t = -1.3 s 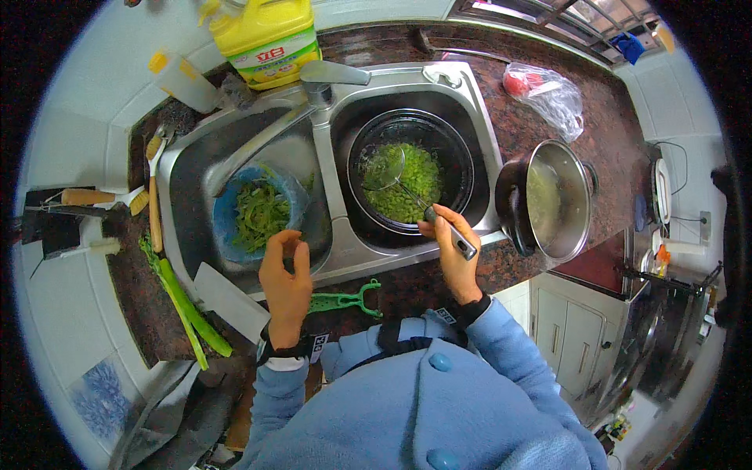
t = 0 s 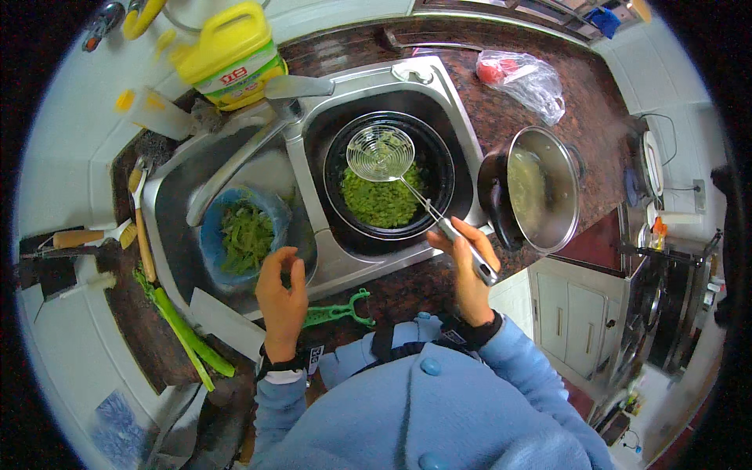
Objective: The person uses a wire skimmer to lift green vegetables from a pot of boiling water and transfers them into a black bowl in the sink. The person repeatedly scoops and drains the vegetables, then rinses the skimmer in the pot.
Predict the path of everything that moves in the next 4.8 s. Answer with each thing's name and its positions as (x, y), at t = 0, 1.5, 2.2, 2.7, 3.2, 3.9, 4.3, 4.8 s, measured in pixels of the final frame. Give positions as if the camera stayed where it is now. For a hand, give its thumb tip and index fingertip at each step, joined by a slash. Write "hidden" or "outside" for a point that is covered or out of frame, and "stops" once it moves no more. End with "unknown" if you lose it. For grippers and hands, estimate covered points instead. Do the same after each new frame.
metal wire skimmer: (418, 196) (429, 192) (426, 202) (388, 193) (429, 205) (402, 191) (429, 222) (424, 189)
left hand: (298, 263)/(293, 252) (306, 262)/(302, 254) (314, 262)/(309, 254) (308, 264)/(302, 256) (313, 265)/(307, 255) stops
right hand: (458, 238)/(453, 221) (463, 208)/(454, 206) (458, 226)/(454, 215) (410, 214)/(410, 201) (470, 237)/(463, 224) (440, 218)/(434, 203) (478, 245)/(464, 240) (454, 207)/(447, 202)

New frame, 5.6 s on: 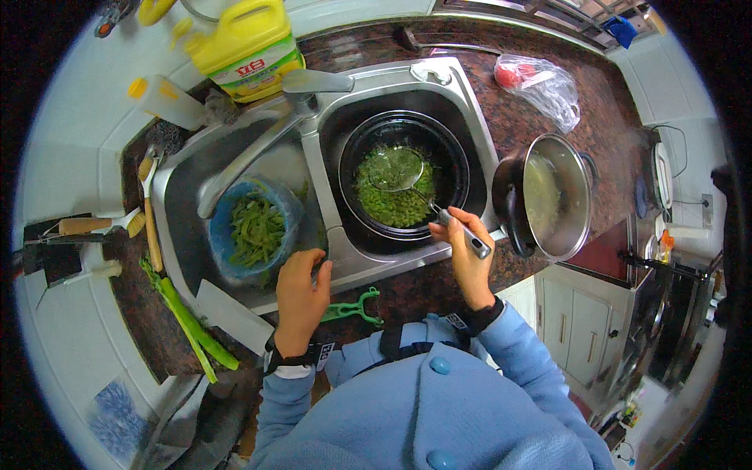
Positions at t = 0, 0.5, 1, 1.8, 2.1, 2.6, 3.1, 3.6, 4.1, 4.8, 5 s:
metal wire skimmer: (423, 199) (438, 201) (411, 219) (454, 210) (452, 198) (443, 232) (534, 252) (577, 234) (578, 236) (590, 235) (591, 233)
left hand: (329, 266)/(321, 256) (331, 266)/(324, 257) (330, 267)/(322, 257) (329, 264)/(325, 254) (327, 265)/(322, 256) (343, 282)/(335, 270) (381, 301)/(373, 291) (405, 293)/(398, 280) (401, 295)/(394, 285) (444, 297)/(438, 287) (445, 298)/(440, 289)
right hand: (453, 220)/(448, 211) (486, 244)/(480, 227) (441, 252)/(438, 235) (488, 235)/(474, 232) (475, 236)/(471, 221) (468, 266)/(460, 244) (576, 292)/(555, 262) (601, 255)/(591, 244) (619, 252)/(593, 245) (609, 263)/(590, 257) (613, 257)/(594, 250)

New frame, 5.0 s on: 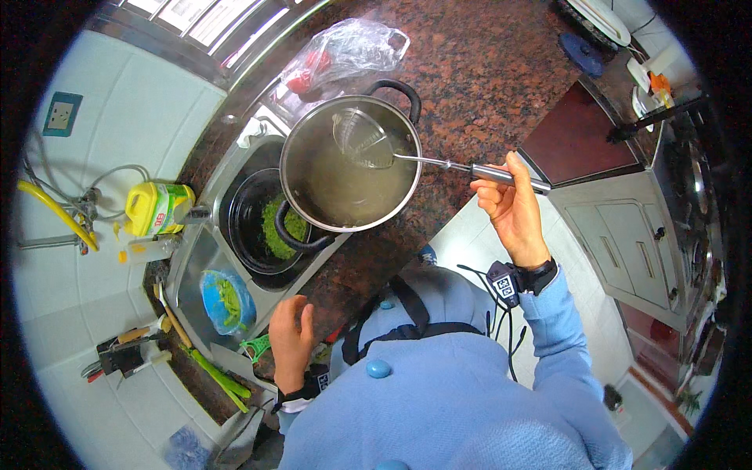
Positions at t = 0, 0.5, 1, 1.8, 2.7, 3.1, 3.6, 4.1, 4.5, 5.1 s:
metal wire skimmer: (425, 160) (419, 171) (420, 171) (420, 171) (420, 171) (420, 171) (420, 171) (392, 170) (375, 163) (387, 188)
left hand: (308, 307)/(302, 300) (307, 315)/(302, 309) (308, 313)/(305, 307) (326, 318)/(320, 310) (320, 315)/(316, 308) (323, 299)/(320, 293) (338, 297)/(331, 287) (324, 306)/(314, 299) (304, 312)/(295, 303) (298, 316)/(289, 307)
right hand: (517, 156)/(484, 166) (467, 222)/(468, 162) (469, 367)/(453, 378) (481, 362)/(467, 370) (485, 362)/(473, 366) (490, 350)/(480, 353) (491, 226)/(493, 180) (449, 186)/(435, 168) (444, 191)/(427, 171) (464, 256)/(426, 243)

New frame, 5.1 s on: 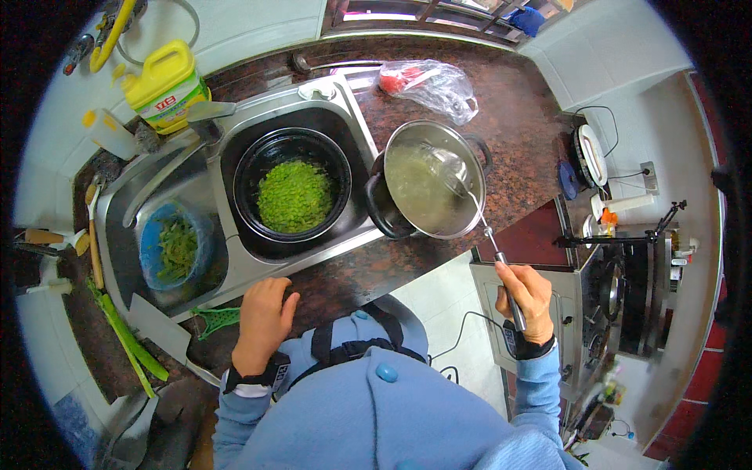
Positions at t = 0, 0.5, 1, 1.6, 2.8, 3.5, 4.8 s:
metal wire skimmer: (481, 216) (479, 214) (472, 226) (448, 183) (309, 190) (309, 196) (301, 197)
left hand: (296, 298)/(288, 284) (292, 303)/(284, 289) (300, 305)/(292, 292) (287, 309)/(278, 297) (259, 298)/(249, 286) stops
right hand: (506, 281)/(500, 264) (520, 239)/(514, 227) (501, 304)/(495, 280) (541, 249)/(519, 223) (343, 227)/(341, 210) (355, 222)/(350, 215) (320, 225)/(323, 213)

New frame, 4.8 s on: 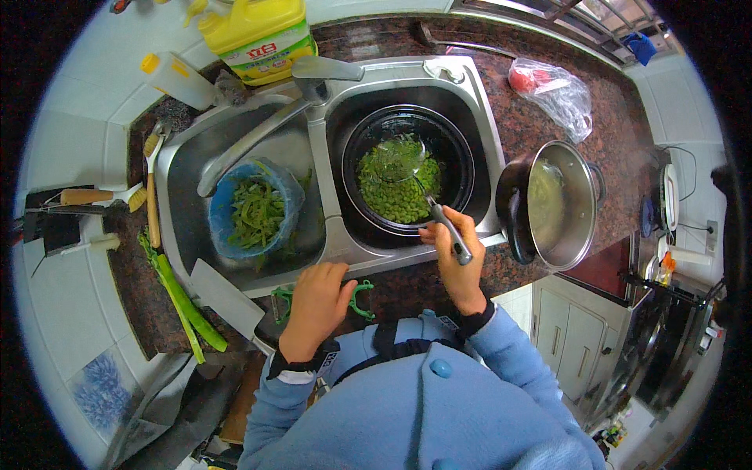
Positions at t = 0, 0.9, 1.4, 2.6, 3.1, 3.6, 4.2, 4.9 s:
metal wire skimmer: (421, 188) (475, 205) (591, 249) (587, 231) (603, 232) (579, 229) (617, 239) (593, 227)
left hand: (353, 285)/(345, 269) (371, 297)/(364, 284) (393, 303)/(387, 289) (423, 305)/(418, 292) (430, 303)/(426, 289) (448, 289)/(445, 277) (541, 208)/(519, 229) (473, 217)/(453, 246)
right hand: (439, 225)/(442, 211) (547, 272)/(531, 243) (634, 295)/(623, 276) (636, 263)/(617, 257) (655, 252)/(636, 254) (621, 244)/(609, 238) (642, 282)/(642, 267) (644, 244)/(627, 251)

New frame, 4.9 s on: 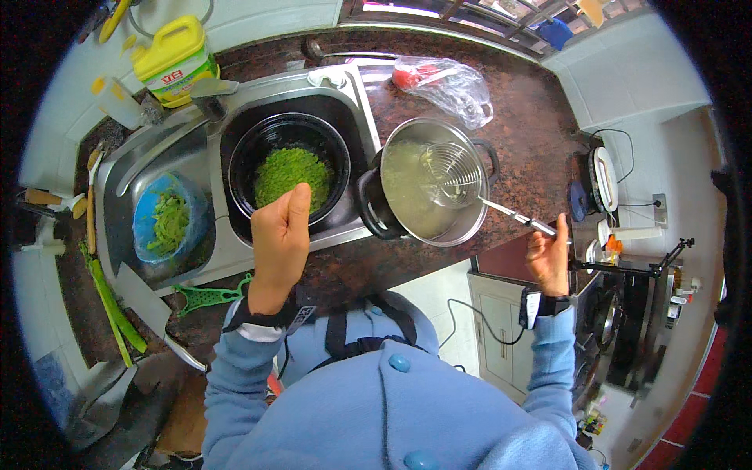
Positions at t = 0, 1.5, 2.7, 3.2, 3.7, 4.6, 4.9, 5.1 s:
metal wire skimmer: (497, 207) (513, 198) (531, 206) (531, 204) (536, 206) (533, 194) (523, 195) (518, 195)
left hand: (304, 187)/(297, 221) (409, 163)/(404, 138) (475, 162)/(463, 147) (466, 163)/(452, 144) (455, 151)/(448, 142) (454, 166)/(455, 155) (479, 170)/(474, 155) (479, 164)/(474, 159)
right hand: (562, 214)/(542, 225) (564, 232)/(557, 215) (582, 240)/(573, 223) (581, 239)/(574, 221) (582, 243)/(576, 225) (586, 228)/(575, 214) (576, 223)/(564, 211) (572, 223)/(560, 212)

